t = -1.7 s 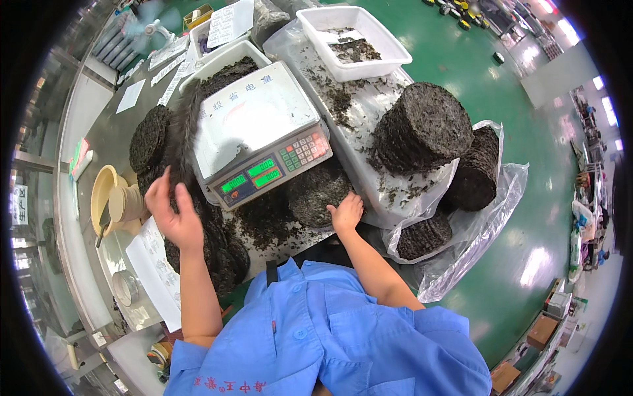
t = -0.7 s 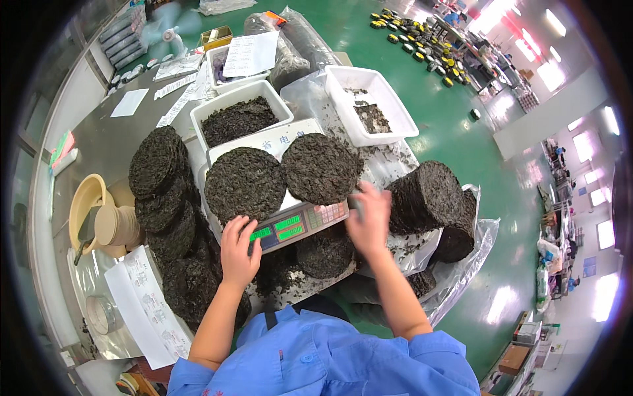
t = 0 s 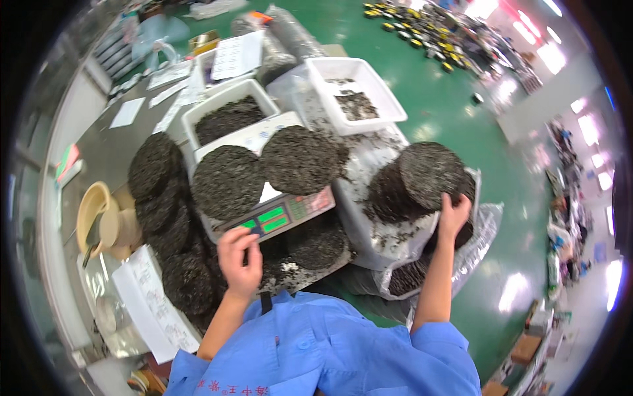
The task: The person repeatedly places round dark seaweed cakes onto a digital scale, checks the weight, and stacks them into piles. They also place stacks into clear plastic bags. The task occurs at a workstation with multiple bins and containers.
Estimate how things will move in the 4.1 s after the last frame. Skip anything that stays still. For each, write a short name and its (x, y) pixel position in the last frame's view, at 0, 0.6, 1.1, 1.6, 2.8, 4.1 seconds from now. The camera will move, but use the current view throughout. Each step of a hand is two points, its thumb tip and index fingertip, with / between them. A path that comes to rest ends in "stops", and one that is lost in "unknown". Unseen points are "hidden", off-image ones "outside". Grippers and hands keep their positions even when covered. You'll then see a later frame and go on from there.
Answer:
round dark seaweed cake: (300, 159) (300, 159) (300, 159) (300, 159) (300, 159) (316, 244)
round dark seaweed cake: (433, 175) (258, 236) (249, 236) (218, 174) (231, 177) (231, 177)
left hand: (253, 244)/(253, 238) (265, 228)/(268, 212) (273, 234)/(264, 213) (217, 208)/(214, 185) (199, 228)/(189, 222) (208, 250)/(193, 238)
right hand: (444, 194)/(457, 195) (337, 242)/(344, 221) (291, 225)/(278, 218) (455, 186)/(475, 180) unknown

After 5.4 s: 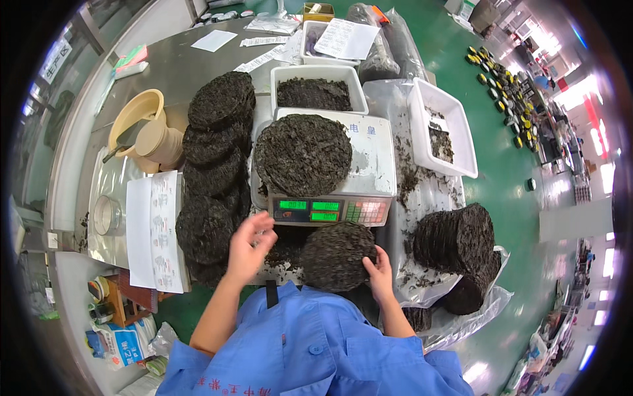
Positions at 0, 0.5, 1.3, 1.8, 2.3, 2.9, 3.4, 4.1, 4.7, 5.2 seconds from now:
round dark seaweed cake: (338, 255) (345, 255) (345, 255) (356, 259) (372, 226) (324, 165) hidden hidden hidden hidden
round dark seaweed cake: (477, 238) (477, 238) (477, 238) (477, 238) (471, 236) (373, 137) (323, 158) stops
round dark seaweed cake: hidden hidden hidden hidden hidden (351, 251) (351, 251) (386, 262) (326, 158) (326, 158)
left hand: (273, 236)/(267, 216) (257, 151)/(247, 148) (192, 192)/(173, 179) (330, 276)/(346, 264) (344, 226)/(341, 205) (297, 194)/(281, 167) (262, 245)/(248, 227) (258, 228)/(246, 210) (239, 239)/(227, 225) (264, 212)/(256, 197)
right hand: (363, 259)/(371, 244) (358, 184)/(372, 168) (335, 269)/(342, 258) (354, 272)/(367, 274) (465, 260)/(482, 270) (378, 201)/(387, 181) (353, 264)/(376, 257) (405, 275)/(410, 263) (362, 236)/(368, 214) (376, 247)/(385, 235)

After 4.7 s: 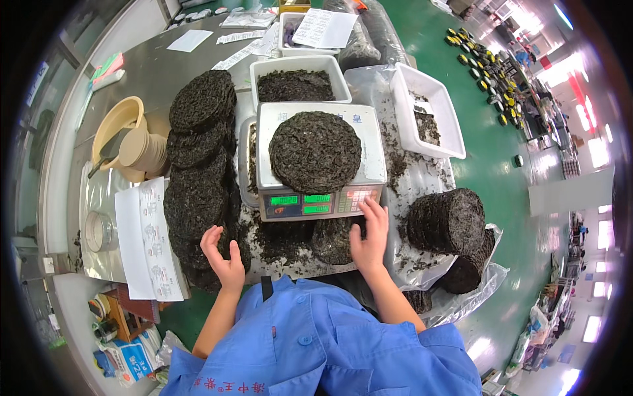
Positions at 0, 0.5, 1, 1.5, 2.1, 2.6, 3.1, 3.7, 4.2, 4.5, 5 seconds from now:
round dark seaweed cake: (315, 151) (315, 151) (315, 151) (315, 151) (315, 151) (317, 146) (216, 114) (190, 167) (348, 180) (350, 256) (345, 242)
round dark seaweed cake: (336, 241) (336, 241) (336, 241) (336, 241) (336, 241) (336, 241) (340, 252) (315, 153) stops
left hand: (233, 241)/(220, 229) (255, 211)/(246, 197) (313, 195)/(311, 173) (311, 198)/(312, 175) (309, 197)/(310, 172) (290, 171)/(308, 147) (192, 176)/(192, 162) (168, 211)/(166, 199) (252, 198)/(261, 182) (236, 195)/(243, 187) (309, 196)/(310, 178)
right hand: (356, 226)/(360, 204) (370, 235)/(378, 223) (331, 143)/(329, 139) (321, 141)/(321, 142) (403, 154)/(405, 161) (341, 250)/(361, 244) (357, 262)/(359, 254) (336, 205)/(332, 181) (378, 203)/(380, 188) (370, 257)/(373, 249) (347, 158)/(347, 153)

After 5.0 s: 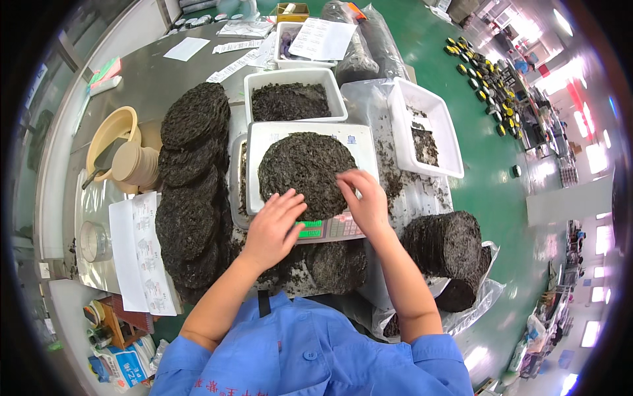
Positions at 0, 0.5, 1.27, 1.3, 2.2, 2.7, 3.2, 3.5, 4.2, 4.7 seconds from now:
clump of seaweed scraps: hidden hidden hidden hidden hidden (277, 255) (278, 270) (294, 199) hidden hidden
left hand: (299, 225)/(300, 206) (300, 225)/(303, 210) (272, 273)/(274, 268) (270, 281)/(271, 276) (269, 252)/(246, 230) (284, 256)/(270, 236) (273, 257)/(279, 256) (292, 183)/(299, 178) (280, 180)/(275, 160) (263, 182)/(245, 164)
right hand: (339, 185)/(339, 180) (319, 167)/(315, 162) (449, 137)/(448, 133) (440, 146)/(438, 142) (306, 246)/(309, 231) (285, 249)/(284, 242) (324, 278)/(322, 271) (327, 270)/(326, 262) (323, 204)/(325, 191) (347, 174)/(351, 155)

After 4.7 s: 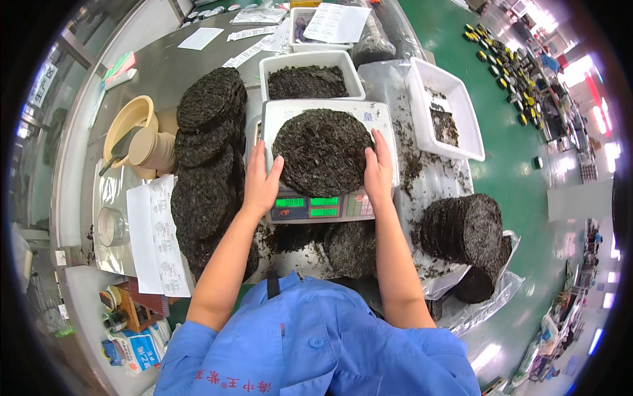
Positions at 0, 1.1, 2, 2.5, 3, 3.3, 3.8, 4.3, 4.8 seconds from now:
round dark seaweed cake: (352, 248) (352, 248) (364, 243) (325, 174) (312, 156) stops
round dark seaweed cake: (322, 152) (198, 171) (198, 171) (198, 171) (198, 171) (198, 171) (198, 171) hidden hidden
round dark seaweed cake: (482, 228) (482, 228) (482, 228) (483, 228) (347, 235) (360, 250) (374, 250) (205, 203) (223, 236)
round dark seaweed cake: hidden hidden hidden (370, 252) (375, 252) (378, 252) (386, 252) (385, 184) (359, 168)
left hand: (279, 159)/(261, 142) (162, 167)/(161, 159) (346, 264)/(346, 247) (307, 193)/(294, 172) (329, 259)/(331, 242) (349, 293)/(352, 263) (362, 301)/(364, 253) (184, 253)/(183, 227) (197, 294)/(212, 248)
right hand: (364, 150)/(368, 132) (349, 264)/(357, 257) (464, 266)/(472, 267) (478, 246)/(500, 253) (346, 255)/(372, 250) (354, 268)/(357, 259) (365, 295)/(385, 265) (403, 223)/(408, 202) (251, 302)/(237, 250)

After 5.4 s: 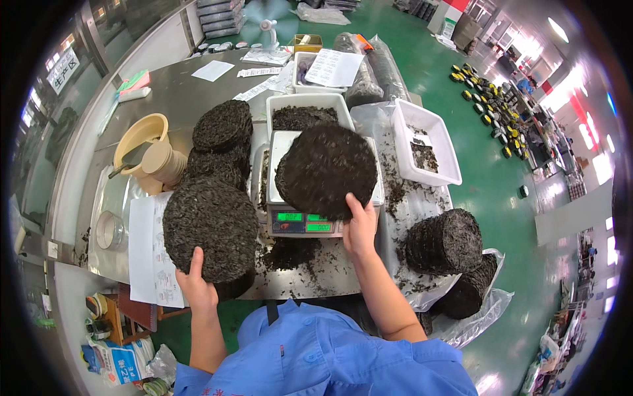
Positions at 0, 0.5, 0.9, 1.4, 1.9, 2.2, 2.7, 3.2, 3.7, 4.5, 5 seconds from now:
round dark seaweed cake: (211, 230) (204, 223) (217, 200) (192, 201) (182, 223) (184, 220) (186, 211) (178, 214) (175, 209) (143, 204) (221, 179)
round dark seaweed cake: (326, 171) (315, 176) (315, 176) (315, 176) (315, 176) (315, 176) (315, 176) (315, 176) (315, 176) (210, 150) hidden
left hand: (199, 250)/(185, 237) (190, 247)/(180, 236) (191, 219)/(197, 212) (168, 220)/(174, 213) (162, 238)/(166, 231) (164, 234)/(168, 227) (161, 229)/(166, 220) (154, 235)/(159, 225) (152, 230)/(157, 221) (125, 220)/(130, 215) (193, 195)/(191, 185)
right hand: (346, 197)/(351, 180) (344, 231)/(348, 204) (339, 212)/(351, 192) (303, 235)/(306, 221) (306, 265)/(317, 244) (291, 275)/(289, 255) (301, 242)/(298, 231) (364, 185)/(368, 179) (331, 201)/(327, 206) (234, 162)/(240, 164) (337, 207)/(344, 196)

